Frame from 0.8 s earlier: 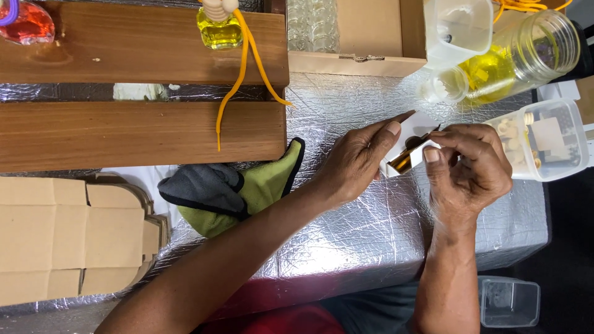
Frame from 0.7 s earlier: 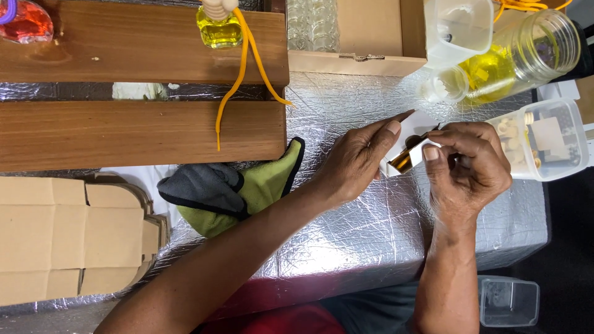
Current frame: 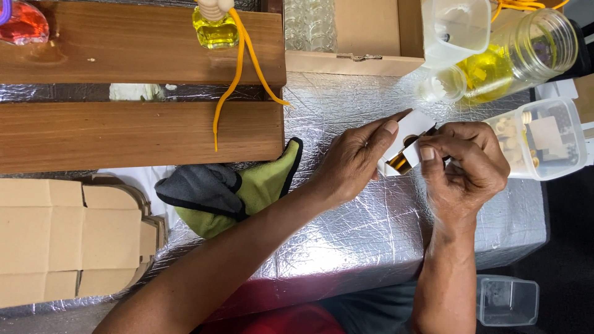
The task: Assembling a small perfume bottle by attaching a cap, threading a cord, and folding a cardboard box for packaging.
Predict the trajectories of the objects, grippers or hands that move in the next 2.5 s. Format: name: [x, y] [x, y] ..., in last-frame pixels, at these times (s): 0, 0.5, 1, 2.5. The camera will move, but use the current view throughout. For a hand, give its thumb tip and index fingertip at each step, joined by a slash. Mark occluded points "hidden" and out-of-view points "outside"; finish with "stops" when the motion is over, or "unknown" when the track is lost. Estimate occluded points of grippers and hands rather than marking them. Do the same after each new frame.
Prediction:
left hand: [392, 126]/[412, 110] [396, 131]/[414, 113] [408, 143]/[408, 131] [398, 129]/[394, 145]
right hand: [426, 141]/[428, 141] [424, 152]/[421, 142] [427, 147]/[425, 115] [392, 169]/[433, 106]

